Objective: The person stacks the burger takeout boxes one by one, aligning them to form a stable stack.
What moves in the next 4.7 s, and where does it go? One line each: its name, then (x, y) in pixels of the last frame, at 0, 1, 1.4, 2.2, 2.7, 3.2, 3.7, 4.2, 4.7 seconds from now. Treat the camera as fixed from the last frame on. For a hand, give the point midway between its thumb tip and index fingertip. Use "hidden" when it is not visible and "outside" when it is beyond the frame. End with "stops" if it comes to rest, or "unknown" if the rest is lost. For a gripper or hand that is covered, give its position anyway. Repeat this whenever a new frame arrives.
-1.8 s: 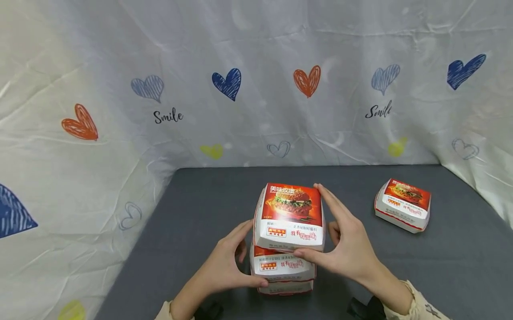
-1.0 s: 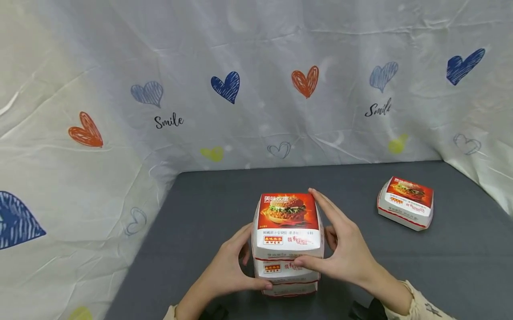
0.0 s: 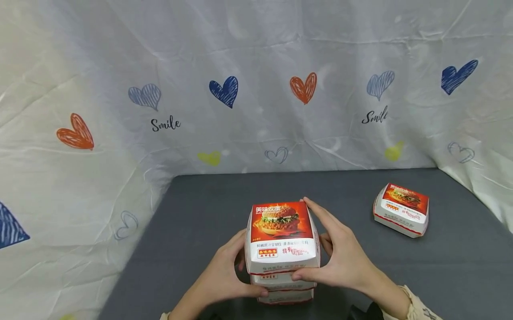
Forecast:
left hand: (253, 254) (253, 254) (253, 254) (240, 241) (243, 234) (247, 235) stops
right hand: (282, 233) (281, 236) (280, 237) (280, 237) (280, 237) (281, 235) (299, 219) (348, 170) (372, 179)

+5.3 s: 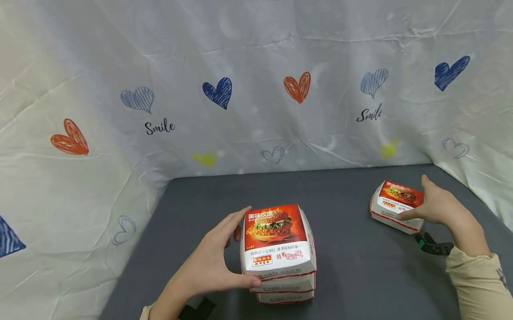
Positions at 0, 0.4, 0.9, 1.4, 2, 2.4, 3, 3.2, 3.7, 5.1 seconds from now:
red and white burger box: (398, 207) (398, 207) (395, 206) (395, 207) (391, 203) (388, 196) (390, 182) (386, 177) (375, 174) (358, 166)
right hand: (391, 194) (392, 198) (389, 200) (389, 202) (386, 200) (386, 189) (387, 179) (385, 174) (377, 172) (368, 165)

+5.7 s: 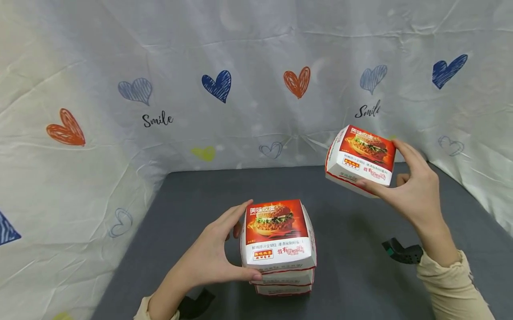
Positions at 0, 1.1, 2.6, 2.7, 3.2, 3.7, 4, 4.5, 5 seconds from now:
red and white burger box: (361, 161) (338, 158) (290, 198) (289, 199) (288, 203) (282, 207) (282, 209) stops
right hand: (357, 161) (337, 160) (288, 194) (288, 194) (285, 195) (277, 197) stops

